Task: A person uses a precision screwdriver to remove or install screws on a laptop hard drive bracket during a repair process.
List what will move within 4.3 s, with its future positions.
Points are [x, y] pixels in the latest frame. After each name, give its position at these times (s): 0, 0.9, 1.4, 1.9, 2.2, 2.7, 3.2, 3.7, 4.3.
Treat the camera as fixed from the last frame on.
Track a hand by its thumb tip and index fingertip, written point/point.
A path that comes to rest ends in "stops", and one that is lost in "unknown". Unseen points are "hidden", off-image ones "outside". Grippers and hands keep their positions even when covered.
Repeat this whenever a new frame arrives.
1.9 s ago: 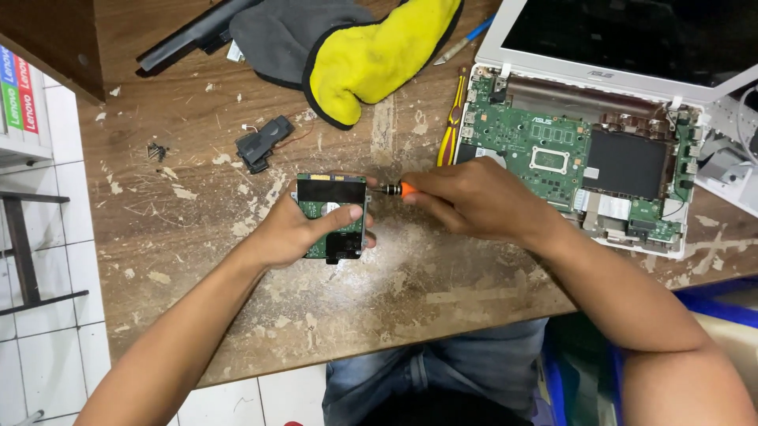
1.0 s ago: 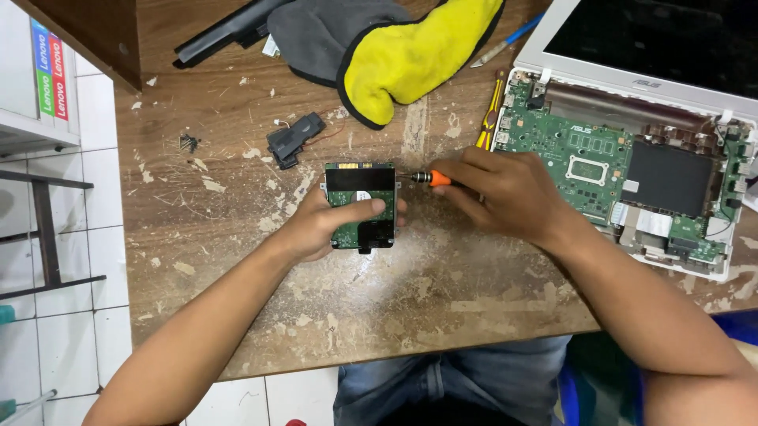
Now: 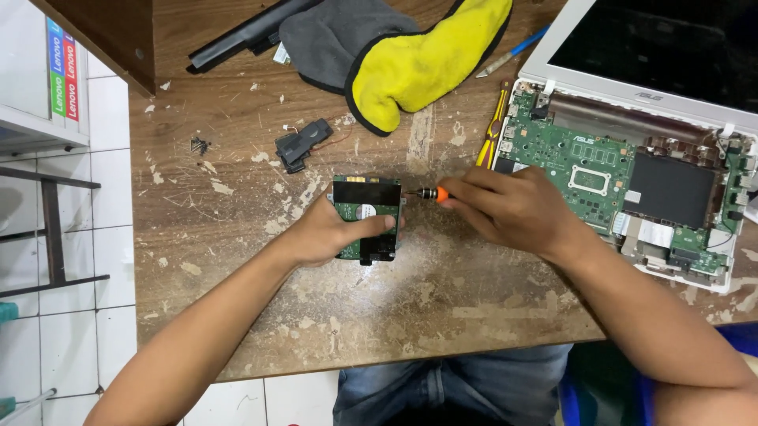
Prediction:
left hand: [389, 229]/[397, 204] [397, 224]/[406, 202] [393, 227]/[405, 203] [399, 227]/[406, 213] [396, 224]/[399, 203] [388, 206]/[396, 183] [382, 212]/[397, 193] [379, 214]/[394, 195] [376, 208]/[388, 184]
right hand: [447, 200]/[437, 186] [445, 195]/[440, 180] [447, 199]/[436, 182] [448, 201]/[425, 193] [442, 197]/[422, 183] [448, 185]/[441, 171] [445, 192]/[442, 182] [445, 194]/[443, 187] [448, 198]/[445, 189]

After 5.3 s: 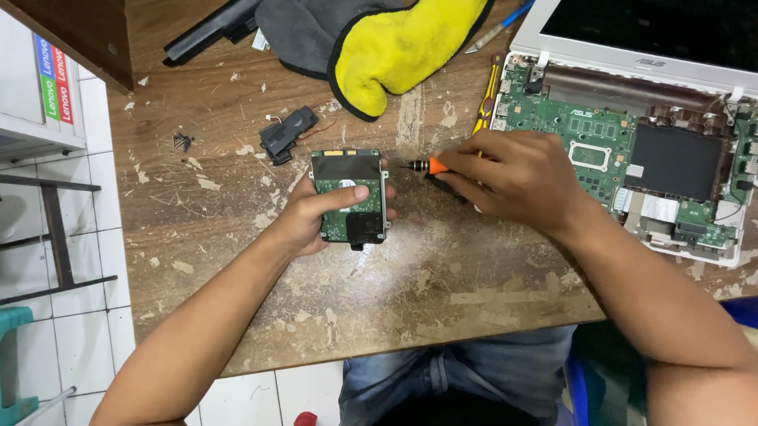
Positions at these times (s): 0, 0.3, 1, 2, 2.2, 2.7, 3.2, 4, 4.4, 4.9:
laptop hard drive with green circuit board and metal bracket: [349, 196] [350, 191] [353, 190] [360, 200] stops
orange and black precision screwdriver: [438, 166] [443, 171] [452, 161] [429, 174] [428, 172] [424, 176] stops
left hand: [367, 201]/[381, 169] [367, 192]/[377, 160] [370, 190]/[388, 159] [379, 180]/[374, 167] [384, 185]/[378, 168] [382, 180]/[382, 172] [379, 174]/[385, 171] [380, 175]/[386, 175] [378, 174]/[385, 172] [375, 170]/[384, 167]
right hand: [440, 168]/[443, 164] [443, 174]/[446, 169] [451, 163]/[451, 157] [430, 175]/[427, 169] [426, 174]/[422, 169] [422, 176]/[418, 172] [424, 176]/[421, 170] [425, 178]/[424, 171] [419, 180]/[420, 171] [419, 180]/[418, 170]

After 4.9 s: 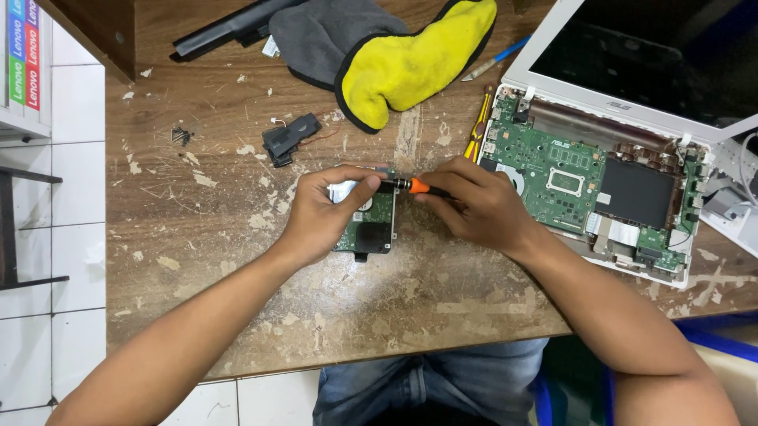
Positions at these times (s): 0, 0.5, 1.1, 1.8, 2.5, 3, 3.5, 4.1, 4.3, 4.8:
laptop hard drive with green circuit board and metal bracket: [365, 211] [366, 212] [366, 212] [366, 212] [365, 211] [366, 212] [366, 212] [365, 206] [371, 196] [366, 175]
orange and black precision screwdriver: [419, 186] [421, 185] [419, 189] [424, 191] [419, 190] [422, 191] [423, 191] [423, 189] [425, 192] [427, 225]
left hand: [378, 180]/[386, 177] [379, 181]/[387, 175] [382, 184]/[390, 181] [381, 188]/[389, 184] [382, 187]/[390, 184] [382, 187]/[391, 183] [383, 188]/[391, 184] [376, 183]/[374, 144] [369, 203]/[354, 130] [352, 164]/[353, 143]
right hand: [418, 192]/[417, 183] [418, 191]/[418, 181] [424, 189]/[419, 185] [419, 196]/[422, 185] [420, 198]/[420, 190] [417, 198]/[420, 186] [417, 199]/[420, 185] [418, 197]/[418, 183] [418, 199]/[419, 184] [417, 225]/[411, 208]

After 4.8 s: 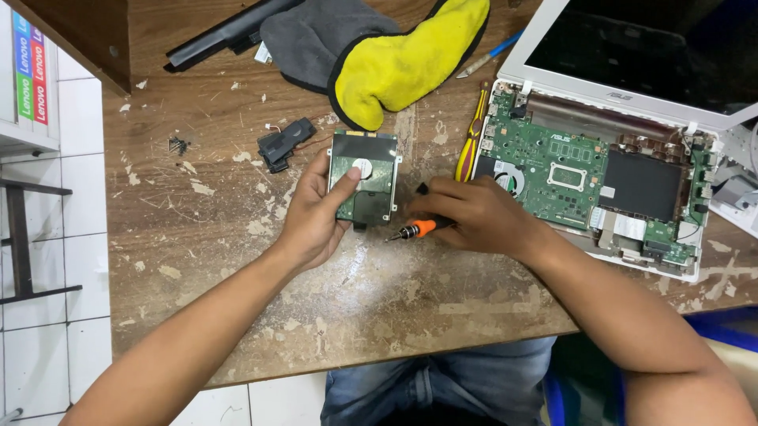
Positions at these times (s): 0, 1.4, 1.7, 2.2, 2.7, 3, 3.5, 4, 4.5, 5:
laptop hard drive with green circuit board and metal bracket: [362, 178] [336, 164] [341, 167] stops
orange and black precision screwdriver: [425, 226] [422, 201] [417, 208] stops
left hand: [347, 167]/[348, 145] [363, 203]/[345, 162] [364, 212]/[351, 164] [362, 206]/[349, 159] [364, 202]/[349, 157] [367, 201]/[347, 157] stops
right hand: [415, 226]/[408, 209] [434, 204]/[434, 202] [437, 210]/[431, 210] [435, 212]/[428, 211] [433, 213]/[423, 209] [436, 209]/[425, 209] [436, 212]/[426, 209] [437, 209]/[428, 209] stops

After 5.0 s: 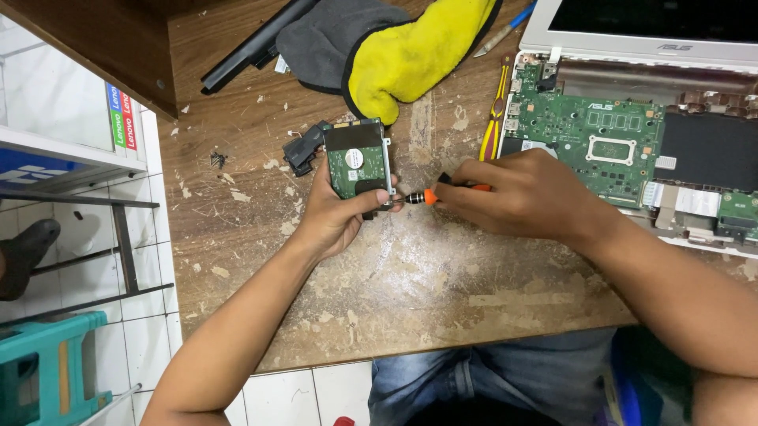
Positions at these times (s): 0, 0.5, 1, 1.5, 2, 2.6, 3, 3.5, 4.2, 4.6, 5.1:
left hand: [386, 198]/[365, 156] [387, 197]/[363, 156] [390, 197]/[365, 155] [397, 205]/[369, 156] [401, 206]/[368, 162] [402, 205]/[371, 163] [402, 204]/[371, 163] [400, 203]/[368, 161] [399, 202]/[368, 160] [399, 202]/[368, 161] [392, 194]/[368, 154]
right hand: [448, 198]/[441, 199] [445, 201]/[441, 193] [444, 204]/[442, 195] [442, 205]/[443, 197] [444, 210]/[447, 198] [441, 206]/[445, 195] [442, 211]/[449, 198] [440, 212]/[446, 193] [443, 213]/[451, 194] [445, 204]/[459, 200] [443, 210]/[449, 191]

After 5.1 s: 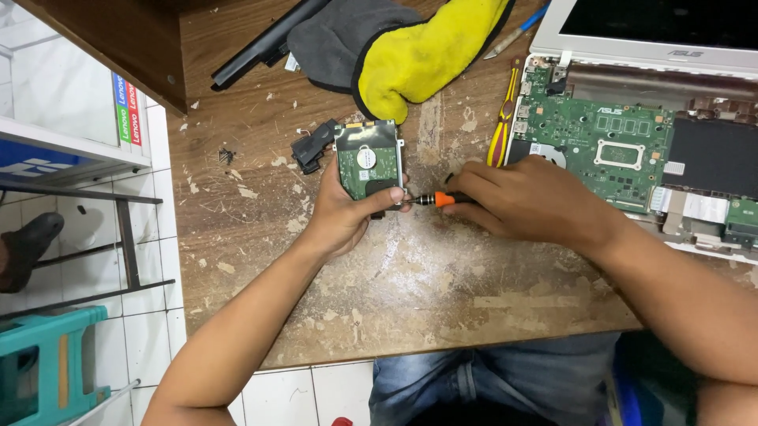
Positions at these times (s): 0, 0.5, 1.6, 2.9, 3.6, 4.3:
left hand: [401, 193]/[377, 153] [403, 194]/[379, 156] [402, 191]/[377, 155] [391, 180]/[363, 147] [396, 193]/[364, 149] [398, 185]/[370, 148]
right hand: [451, 211]/[457, 192] [448, 215]/[458, 193] [448, 214]/[455, 197] [442, 213]/[440, 200] [446, 214]/[430, 221] [445, 205]/[441, 199]

